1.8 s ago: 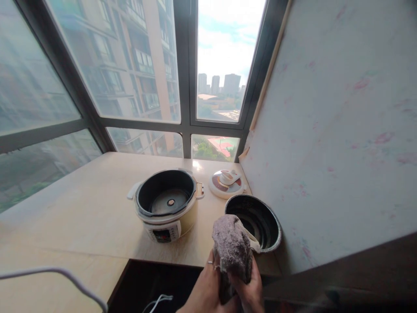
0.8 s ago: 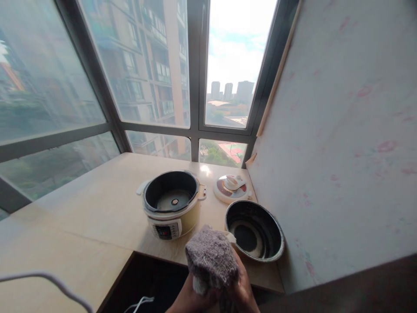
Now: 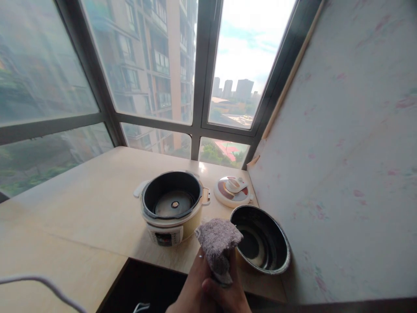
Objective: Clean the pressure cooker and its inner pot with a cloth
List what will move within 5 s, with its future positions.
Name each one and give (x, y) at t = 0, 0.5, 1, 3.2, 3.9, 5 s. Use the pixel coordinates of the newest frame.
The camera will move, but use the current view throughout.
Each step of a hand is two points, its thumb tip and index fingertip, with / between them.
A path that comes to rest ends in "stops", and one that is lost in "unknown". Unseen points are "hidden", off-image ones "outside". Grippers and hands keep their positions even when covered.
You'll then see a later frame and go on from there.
grey-purple and white cloth: (218, 243) (223, 246) (225, 237) hidden (170, 181) (182, 207)
left hand: (228, 274)/(222, 244) (221, 293)/(215, 246) (167, 230)/(166, 249) (151, 183)/(148, 181) (148, 181)/(152, 183) (150, 181)/(149, 180)
right hand: (208, 282)/(222, 240) (222, 260)/(231, 245) (223, 240)/(229, 228) unknown

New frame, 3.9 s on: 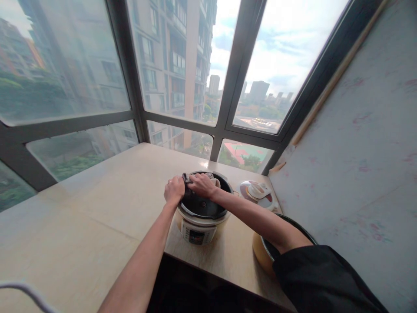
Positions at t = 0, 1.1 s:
grey-purple and white cloth: (201, 180) (212, 207)
right hand: (190, 186)/(191, 187) (202, 215)/(205, 210)

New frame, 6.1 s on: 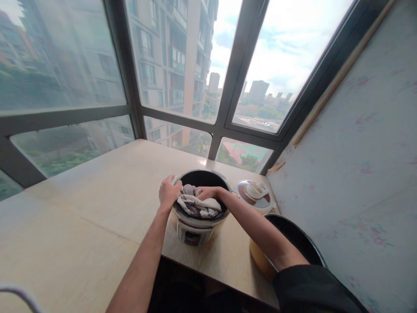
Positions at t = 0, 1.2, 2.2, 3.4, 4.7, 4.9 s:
grey-purple and white cloth: (197, 203) (202, 179) (191, 201) (219, 206) (216, 206) (203, 210)
right hand: (194, 204)/(191, 203) (202, 184)/(202, 179) (182, 195)/(181, 193) (208, 205)/(215, 205) (206, 208)/(212, 207) (191, 207)/(194, 208)

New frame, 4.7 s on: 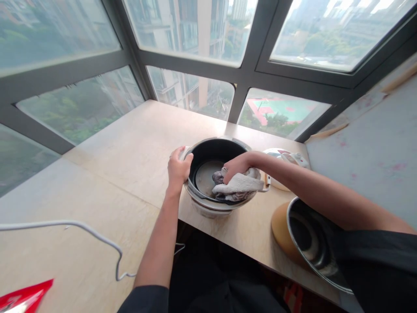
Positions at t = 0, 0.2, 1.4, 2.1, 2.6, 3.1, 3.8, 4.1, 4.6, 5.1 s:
grey-purple and white cloth: (236, 184) (219, 187) (234, 194) (180, 203) (160, 168) (170, 173) (184, 206) (191, 211) (183, 174) (177, 188)
left hand: (190, 154)/(186, 148) (190, 154)/(186, 147) (184, 153)/(184, 150) (186, 193)/(170, 172) (161, 162)/(145, 156) (167, 167)/(161, 166) (179, 203)/(176, 201) (188, 211)/(173, 208) (178, 169)/(168, 160) (175, 177)/(173, 177)
right hand: (223, 187)/(231, 185) (205, 184)/(209, 185) (232, 183)/(231, 178) (176, 198)/(171, 182) (244, 151)/(247, 133) (240, 164)/(241, 147) stops

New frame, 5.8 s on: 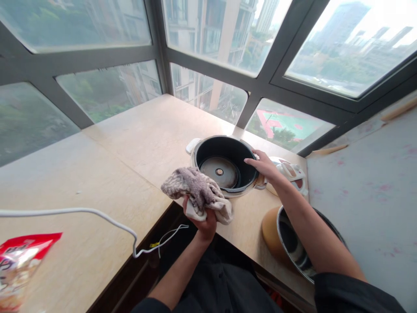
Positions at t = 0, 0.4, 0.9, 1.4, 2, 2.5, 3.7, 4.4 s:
grey-purple and white cloth: (197, 193) (249, 199) (254, 189) (254, 201) (219, 137) hidden (243, 144) (249, 209)
left hand: (207, 203)/(185, 198) (245, 217)/(253, 215) (255, 203)/(252, 204) (251, 210)/(257, 207) (219, 127)/(223, 119) unknown
right hand: (245, 159)/(247, 152) (246, 160)/(246, 154) (246, 160)/(247, 151) (245, 157)/(244, 153) (261, 149)/(255, 154) (265, 150)/(267, 146) (239, 140)/(239, 119) (262, 213)/(262, 187)

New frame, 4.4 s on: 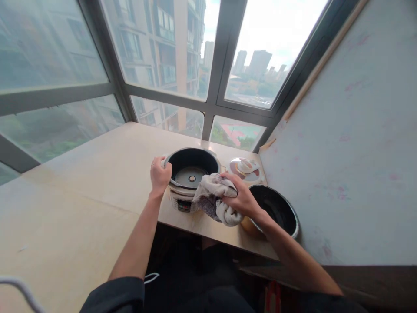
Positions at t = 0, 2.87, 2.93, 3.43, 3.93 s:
grey-purple and white cloth: (217, 198) (295, 217) (282, 216) (264, 215) (262, 218)
golden inner pot with black interior: (271, 214) (237, 200) (237, 195) (252, 164) (237, 164)
left hand: (167, 163)/(167, 159) (227, 218)/(236, 209) (226, 214)/(235, 204) (220, 194)/(231, 182) (200, 184)/(198, 169)
right hand: (225, 197)/(219, 176) (289, 203)/(292, 183) (280, 203)/(283, 186) (259, 208)/(263, 195) (318, 166)/(294, 138)

